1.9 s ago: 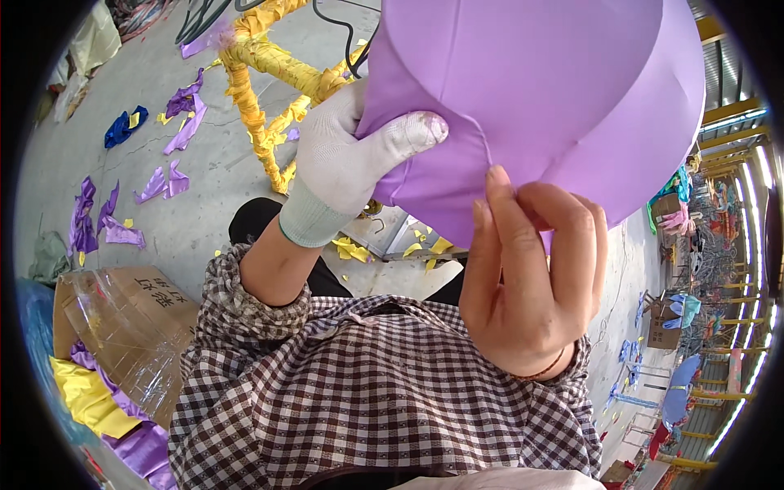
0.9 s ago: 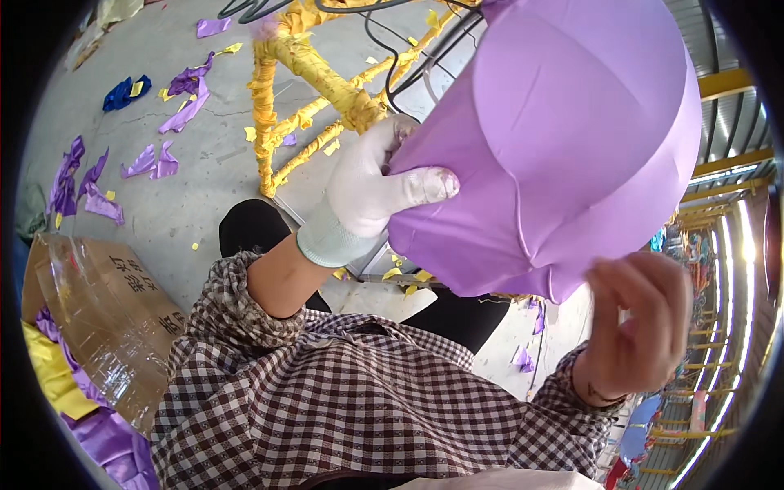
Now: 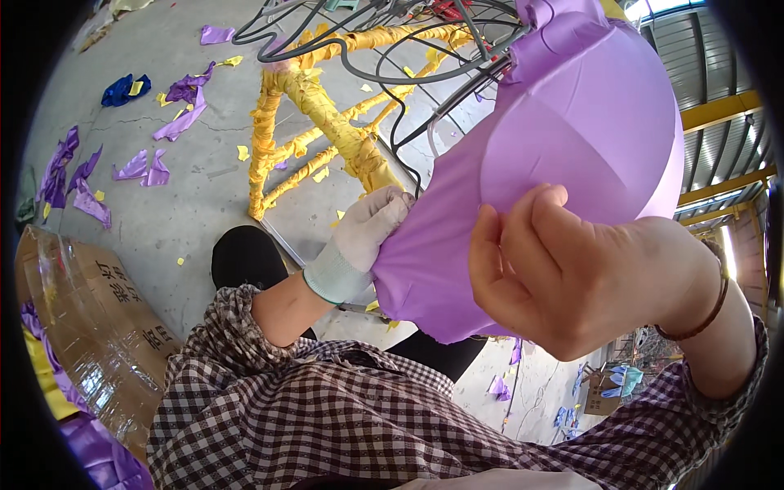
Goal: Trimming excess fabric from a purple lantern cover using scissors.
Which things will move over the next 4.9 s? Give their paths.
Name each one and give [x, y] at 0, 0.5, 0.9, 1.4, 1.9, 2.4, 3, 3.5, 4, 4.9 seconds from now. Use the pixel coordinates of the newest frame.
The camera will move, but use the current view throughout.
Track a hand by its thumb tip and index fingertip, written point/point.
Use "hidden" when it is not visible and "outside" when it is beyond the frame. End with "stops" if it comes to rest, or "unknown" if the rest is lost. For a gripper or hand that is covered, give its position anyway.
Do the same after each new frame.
red-handled scissors: hidden hidden hidden hidden hidden hidden hidden hidden [477, 378] [428, 376]
purple fabric lantern cover: [545, 165] [527, 210] [543, 184] [528, 179] [492, 215] stops
left hand: [403, 195]/[411, 212] [404, 198]/[412, 217] [404, 195]/[419, 210] [393, 185]/[419, 193] [323, 177]/[319, 164] [254, 305]/[258, 287] [372, 376]/[378, 367] [380, 384]/[384, 374] [398, 396]/[401, 362] [420, 364]/[421, 367]
right hand: [530, 229]/[514, 221] [532, 117]/[534, 99] [497, 152]/[513, 164] [497, 219]/[513, 237] [475, 411]/[498, 407] [382, 392]/[386, 393] [351, 392]/[345, 385] [361, 401]/[354, 397] [503, 375]/[487, 381] [437, 391]/[428, 388]

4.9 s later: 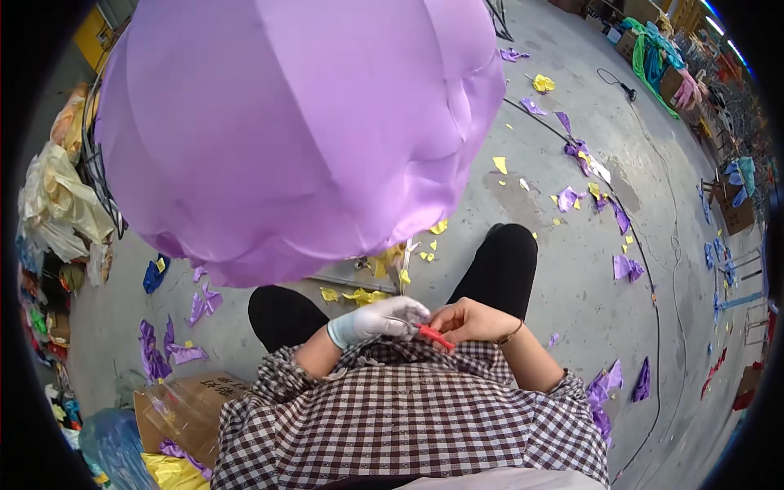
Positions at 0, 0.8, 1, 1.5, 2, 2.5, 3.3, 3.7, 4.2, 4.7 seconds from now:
red-handled scissors: [429, 332] [440, 278] [469, 251] [519, 85] [511, 61] [540, 56] [479, 61] [514, 61] [537, 57] [557, 18]
purple fabric lantern cover: [300, 135] [300, 135] [300, 135] [276, 99] [287, 108] [265, 114] [281, 79] [293, 75] [294, 99] [293, 125]
left hand: [413, 323]/[425, 323] [416, 260]/[409, 253] [430, 276]/[420, 268] [461, 165]/[458, 152] [482, 198]/[459, 160] [455, 126]/[431, 117] [497, 136]/[514, 143] [497, 149]/[510, 150] [472, 128]/[458, 108] [455, 100]/[447, 90]
right hand: [440, 346]/[433, 346] [449, 283]/[455, 280] [479, 260]/[466, 262] [523, 83]/[498, 108] [483, 70]/[476, 61] [505, 49]/[505, 50] [441, 48]/[444, 50] [473, 41]/[482, 44] [481, 35]/[514, 27] [509, 17]/[529, 15]

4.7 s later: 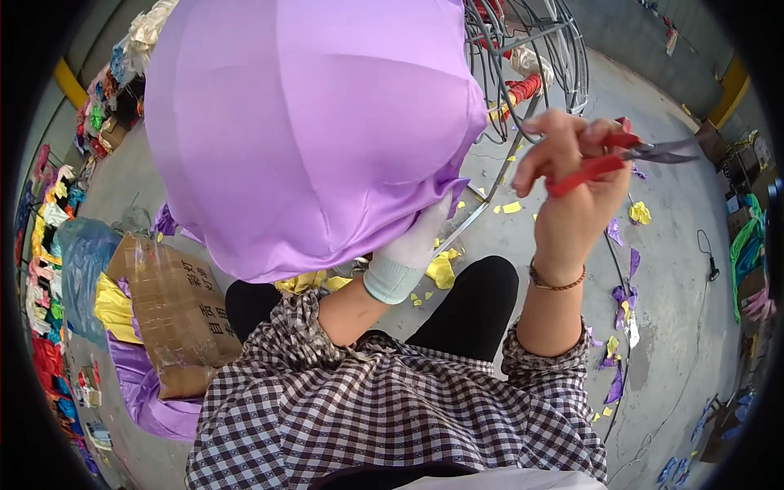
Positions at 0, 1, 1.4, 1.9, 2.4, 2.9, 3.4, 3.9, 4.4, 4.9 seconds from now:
red-handled scissors: [616, 156] [533, 151] [604, 187] [573, 183] [554, 162] [536, 164] [515, 196] [497, 214] [485, 180] [480, 176]
purple fabric lantern cover: [312, 135] [334, 177] [336, 179] [345, 177] [340, 182] [342, 182] [345, 189] [348, 193] [345, 198] [341, 194]
left hand: [443, 194]/[444, 180] [451, 268]/[452, 251] [484, 197]/[484, 179] [484, 191]/[497, 190] [480, 192]/[494, 188] [479, 198]/[493, 193] [472, 215]/[492, 208] [472, 233]/[486, 217] [494, 246]/[507, 243] [491, 261]/[509, 257]
right hand: [538, 126]/[579, 133] [483, 127]/[519, 134] [567, 189]/[568, 202] [564, 249]/[595, 195] [561, 220]/[605, 163] [555, 213]/[588, 153] [524, 253]/[568, 203] [482, 271]/[548, 249] [507, 236]/[556, 175] [508, 215]/[528, 146]

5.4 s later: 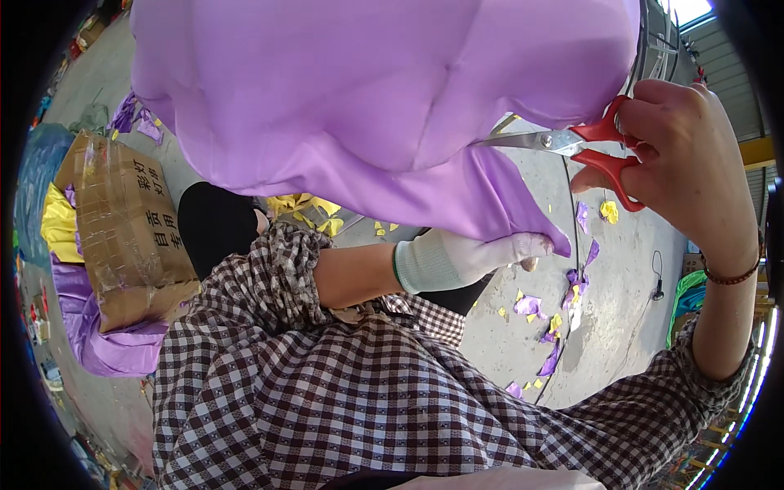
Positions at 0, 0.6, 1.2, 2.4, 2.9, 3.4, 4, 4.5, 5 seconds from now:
red-handled scissors: [573, 147] [561, 152] [547, 170] [473, 243] [434, 317] [536, 301] [618, 254] [516, 278] [482, 272]
purple fabric lantern cover: [380, 98] [380, 99] [378, 97] [375, 101] [363, 109] [360, 105] [372, 121] [353, 125] [360, 119]
left hand: [539, 243]/[546, 241] [530, 258]/[547, 255] [526, 274]/[541, 269] [445, 307]/[460, 262] [431, 318]/[444, 295] [422, 307]/[428, 291] [367, 242]/[396, 183] [312, 252]/[337, 182] [368, 346]/[412, 265]
right hand: [603, 172]/[635, 136] [580, 181]/[623, 134] [569, 205]/[611, 153] [456, 303]/[518, 269] [398, 321]/[406, 304] [515, 317]/[483, 304] [642, 252]/[593, 252] [503, 281]/[471, 289] [443, 281]/[430, 281]

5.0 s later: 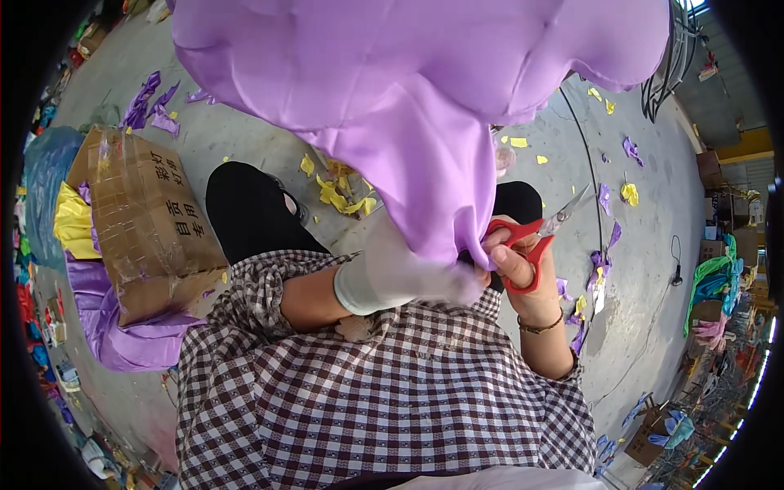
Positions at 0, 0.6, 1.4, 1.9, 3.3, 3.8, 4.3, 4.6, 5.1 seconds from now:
red-handled scissors: [537, 238] [557, 213] [555, 209] [553, 206] [528, 198] [553, 128] [553, 122] [550, 123] [560, 122]
purple fabric lantern cover: [423, 80] [415, 86] [413, 88] [413, 84] [404, 78] [408, 72] stops
left hand: [454, 303]/[492, 217] [478, 209]/[481, 185] [471, 216]/[473, 193] [475, 215]/[478, 190] [454, 234]/[466, 216] [478, 225]/[492, 214] [475, 229]/[489, 214] stops
right hand: [500, 246]/[483, 249] [528, 273]/[588, 231] unknown

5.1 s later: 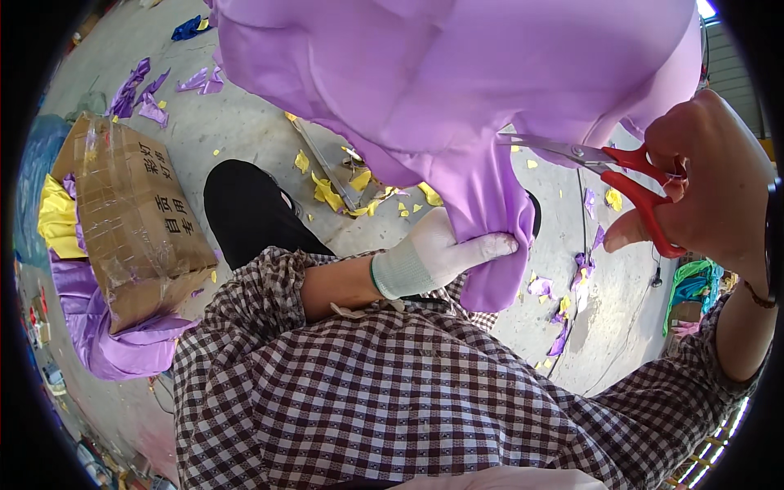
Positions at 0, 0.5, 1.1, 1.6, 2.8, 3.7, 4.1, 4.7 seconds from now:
red-handled scissors: [603, 164] [590, 163] [564, 173] [555, 186] [474, 233] [486, 264] [483, 278] [476, 231]
purple fabric lantern cover: [456, 83] [457, 81] [458, 79] [458, 78] [447, 74] [452, 69] [445, 69] [445, 80]
right hand: [600, 226]/[660, 171] [607, 234]/[669, 186] [584, 249]/[645, 197] [562, 242]/[628, 200] [454, 288]/[500, 245] [416, 271]/[443, 259] [426, 296]/[450, 280] [441, 245]/[462, 240]

